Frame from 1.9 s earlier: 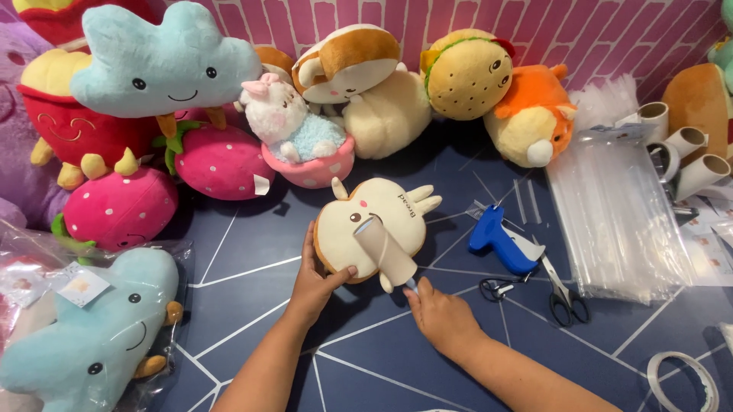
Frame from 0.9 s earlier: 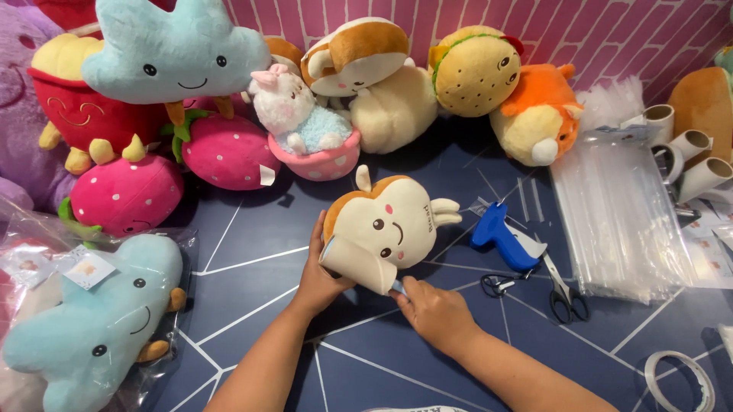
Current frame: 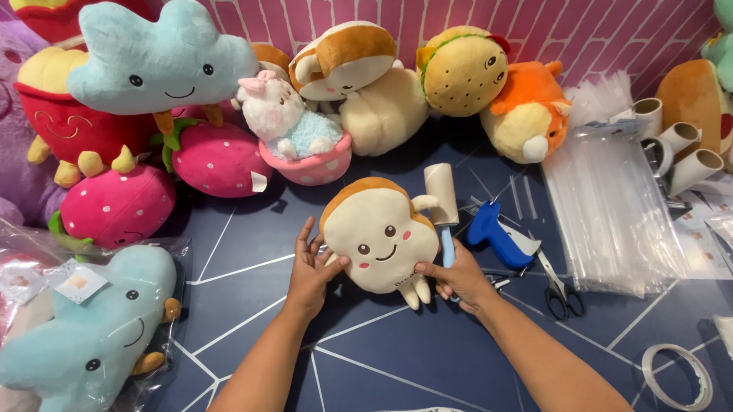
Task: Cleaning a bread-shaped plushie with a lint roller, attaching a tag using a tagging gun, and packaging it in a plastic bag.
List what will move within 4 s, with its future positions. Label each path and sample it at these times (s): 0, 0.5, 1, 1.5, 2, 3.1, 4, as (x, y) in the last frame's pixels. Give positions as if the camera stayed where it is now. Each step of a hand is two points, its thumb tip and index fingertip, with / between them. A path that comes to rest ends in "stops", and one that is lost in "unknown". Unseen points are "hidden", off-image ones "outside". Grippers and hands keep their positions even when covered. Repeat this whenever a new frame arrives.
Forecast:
bread-slice plushie with smiling face: (379, 236) (383, 233) (388, 230) (389, 228) (390, 222) (341, 209) (357, 219)
lint roller with light blue handle: (441, 196) (435, 198) (438, 197) (435, 190) (442, 189) (363, 268) (420, 210)
left hand: (348, 260)/(312, 220) (338, 250)/(332, 226) (332, 253)/(334, 226) (352, 269)/(344, 237) (343, 256)/(337, 231) (334, 259)/(302, 240) (350, 263)/(316, 239)
right hand: (410, 263)/(430, 248) (411, 271)/(427, 248) (420, 259)/(427, 242) (414, 268)/(427, 245) (408, 267)/(426, 240) (397, 293)/(406, 283) (426, 254)/(439, 251)

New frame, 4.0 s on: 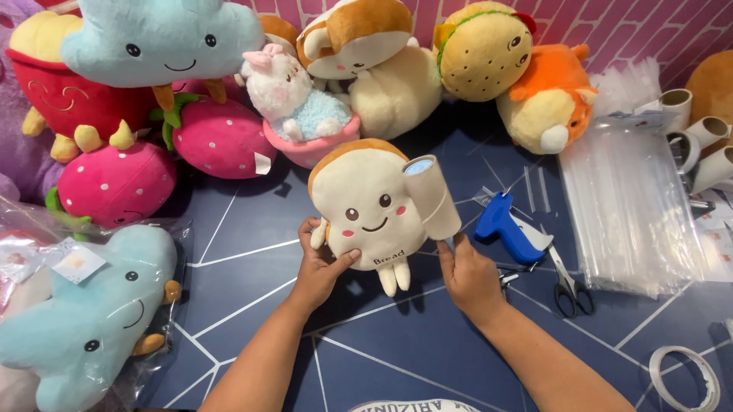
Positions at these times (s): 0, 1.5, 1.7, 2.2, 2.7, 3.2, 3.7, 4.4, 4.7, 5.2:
bread-slice plushie with smiling face: (365, 206) (380, 212) (371, 209) (370, 206) (357, 204) (354, 204) (356, 210) (380, 226) (379, 229) (370, 221)
lint roller with light blue handle: (432, 199) (378, 231) (398, 212) (378, 240) (380, 240) (363, 257) (375, 249) (381, 239) (424, 201) (390, 228)
left hand: (357, 252)/(322, 226) (369, 253)/(336, 224) (357, 245)/(328, 220) (336, 229)/(327, 220) (323, 222)/(324, 232) (339, 226)/(330, 218) (331, 239)/(326, 231) (352, 254)/(330, 253) (361, 262)/(351, 239) (344, 240)/(337, 234)
right hand: (436, 245)/(450, 243) (410, 269)/(422, 259) (422, 257)/(435, 253) (408, 277)/(424, 279) (408, 281)/(425, 282) (399, 291)/(412, 288) (407, 286)/(420, 285) (413, 280)/(423, 275) (434, 254)/(450, 244) (418, 271)/(434, 270)

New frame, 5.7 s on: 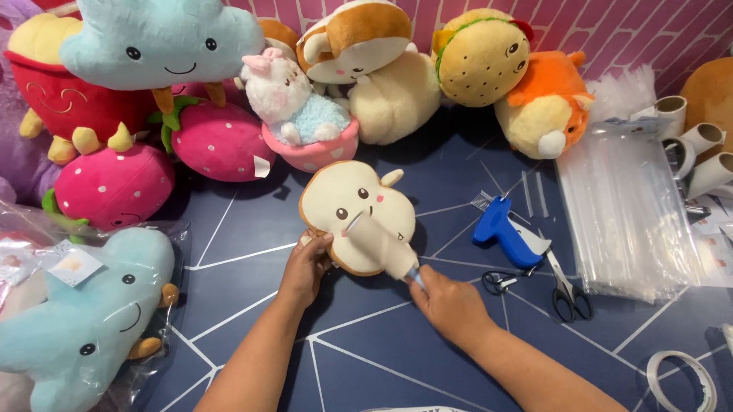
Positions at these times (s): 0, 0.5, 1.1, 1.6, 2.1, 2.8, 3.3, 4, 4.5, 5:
bread-slice plushie with smiling face: (357, 217) (371, 236) (384, 248) (365, 231) (359, 229) (369, 225) (377, 233) (373, 228) (370, 231) (363, 228)
lint roller with light blue handle: (383, 246) (476, 176) (437, 268) (422, 204) (409, 212) (371, 253) (389, 234) (353, 270) (411, 204) (408, 212)
left hand: (328, 237)/(321, 239) (330, 253)/(328, 241) (304, 228)/(342, 223) (342, 249)/(321, 214) (332, 238)/(315, 212) (358, 279)/(323, 211) (363, 287)/(333, 215) (359, 291)/(330, 217) (359, 276)/(329, 216) (325, 233)/(322, 216)
right hand: (410, 284)/(426, 286) (461, 222)/(459, 245) (422, 275)/(433, 241) (446, 250)/(438, 252) (428, 259)/(441, 265) (407, 285)/(423, 286) (417, 273)/(433, 272) (392, 301)/(405, 297) (430, 248)/(443, 258) (427, 257)/(441, 268)

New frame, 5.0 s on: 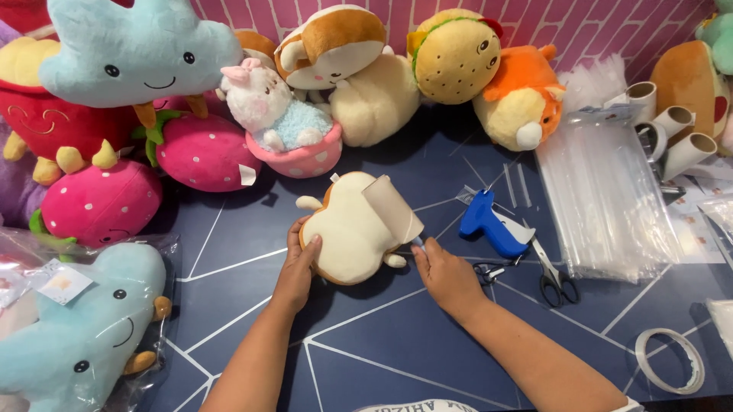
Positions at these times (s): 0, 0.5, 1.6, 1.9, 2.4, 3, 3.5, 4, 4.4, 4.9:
bread-slice plushie with smiling face: (350, 229) (349, 224) (355, 225) (356, 224) (366, 226) (363, 224) (355, 222) (351, 222) (357, 224) (376, 258)
lint roller with light blue handle: (393, 211) (403, 207) (372, 241) (397, 216) (394, 216) (365, 236) (355, 250) (352, 257) (441, 182) (443, 182)
left hand: (313, 236)/(310, 220) (309, 232)/(306, 219) (315, 236)/(311, 216) (327, 247)/(323, 224) (338, 257)/(335, 232) (329, 248)/(323, 219) (318, 239)/(311, 216) (311, 236)/(304, 216) (344, 260)/(306, 213) (347, 264)/(330, 228)
right hand: (414, 253)/(429, 262) (421, 246)/(435, 256) (401, 280)/(416, 284) (414, 263)/(427, 265) (417, 262)/(428, 250) (395, 272)/(408, 267) (389, 286)/(405, 286) (386, 292)/(402, 290) (431, 224)/(432, 243) (428, 233)/(419, 229)

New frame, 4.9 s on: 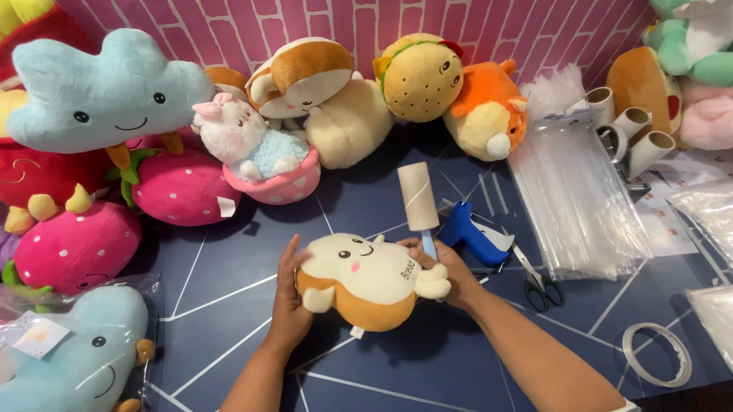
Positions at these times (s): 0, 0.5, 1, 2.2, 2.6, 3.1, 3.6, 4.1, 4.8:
bread-slice plushie with smiling face: (359, 279) (346, 266) (357, 244) (354, 237) (351, 234) (352, 236) (353, 235) (350, 236) (350, 258)
lint roller with light blue handle: (418, 198) (406, 221) (436, 208) (429, 204) (448, 203) (458, 200) (451, 198) (449, 195) (420, 206)
left hand: (330, 289)/(309, 254) (299, 270)/(306, 255) (358, 284)/(315, 238) (349, 273)/(312, 241) (339, 275)/(303, 250) (343, 278)/(306, 252) (341, 278)/(307, 254) (342, 279)/(307, 257) (335, 288)/(299, 247)
right hand: (408, 250)/(399, 246) (383, 298)/(406, 285) (392, 269)/(417, 269) (392, 263)/(416, 266) (394, 255)/(419, 265) (404, 249)/(425, 260) (401, 252)/(422, 260) (407, 248)/(425, 257) (427, 243)/(434, 233)

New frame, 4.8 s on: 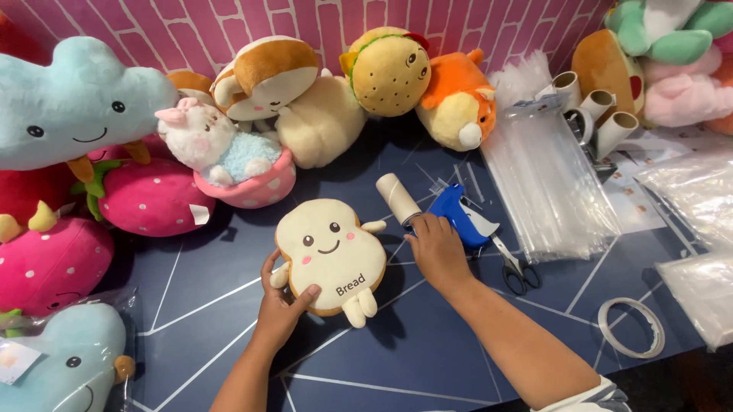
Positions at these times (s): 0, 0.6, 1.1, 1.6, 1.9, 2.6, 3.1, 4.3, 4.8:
bread-slice plushie with smiling face: (330, 256) (336, 263) (341, 266) (339, 271) (334, 273) (333, 278) (334, 293) (339, 333) (342, 346)
left hand: (316, 287)/(278, 249) (294, 278)/(295, 290) (314, 293)/(302, 298) (322, 309)/(273, 246) (295, 284)/(274, 265) (262, 273)/(272, 265) (298, 296)/(295, 257) (314, 307)/(324, 282) (329, 308)/(350, 295)
right hand: (407, 236)/(413, 225) (378, 266)/(368, 234) (383, 264)/(370, 234) (382, 269)/(371, 235) (377, 265)/(376, 223) (386, 262)/(380, 234) (386, 248)/(376, 234) (452, 244)/(459, 208) (449, 230)/(467, 213)

